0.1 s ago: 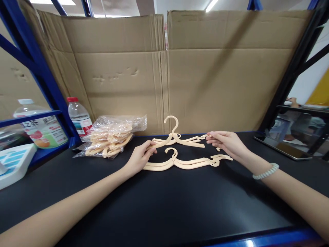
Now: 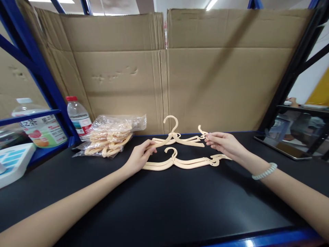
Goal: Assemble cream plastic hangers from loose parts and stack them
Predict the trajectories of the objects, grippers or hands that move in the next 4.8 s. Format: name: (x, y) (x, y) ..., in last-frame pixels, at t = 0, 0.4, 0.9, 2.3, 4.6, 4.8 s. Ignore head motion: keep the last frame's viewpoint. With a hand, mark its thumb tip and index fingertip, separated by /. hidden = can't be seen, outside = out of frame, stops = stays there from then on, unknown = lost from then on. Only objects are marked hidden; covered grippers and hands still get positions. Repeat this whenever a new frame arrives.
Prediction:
cream plastic hanger body: (173, 137) (173, 138) (173, 140) (171, 135) (173, 172) (172, 170)
small cream hanger end hook: (204, 133) (210, 135) (210, 135) (216, 130) (223, 171) (223, 170)
left hand: (155, 147)/(157, 147) (156, 148)/(157, 147) (155, 148)/(157, 148) (155, 148)/(156, 147) (171, 177)/(171, 164) (170, 177)/(171, 164)
right hand: (207, 136)/(207, 136) (203, 144)/(204, 143) (205, 141)/(205, 143) (211, 132)/(207, 133) unknown

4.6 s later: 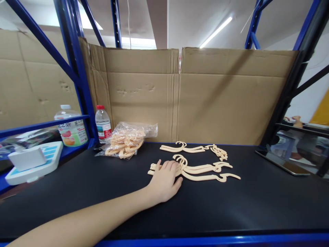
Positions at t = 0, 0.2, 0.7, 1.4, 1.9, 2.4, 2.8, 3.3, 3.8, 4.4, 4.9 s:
cream plastic hanger body: (182, 149) (182, 149) (182, 149) (182, 149) (182, 149) (183, 148) (183, 145) (180, 140) (181, 144) (179, 141) (178, 140)
small cream hanger end hook: (208, 147) (208, 147) (208, 147) (208, 147) (208, 147) hidden hidden hidden (210, 145) (210, 145) (214, 137)
left hand: (180, 177)/(181, 167) (180, 177)/(181, 167) (178, 175)/(181, 166) (178, 173)/(179, 163) (177, 170)/(179, 161) (175, 162)/(176, 157) (161, 150)/(163, 145) (166, 152)/(169, 151) (167, 154)/(168, 154) stops

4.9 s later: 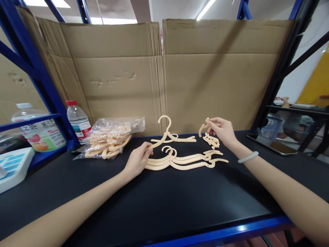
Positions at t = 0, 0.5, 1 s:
small cream hanger end hook: (204, 127) (197, 130) (202, 130)
right hand: (206, 122)/(206, 124) (198, 135)/(201, 133) (198, 135)/(199, 137)

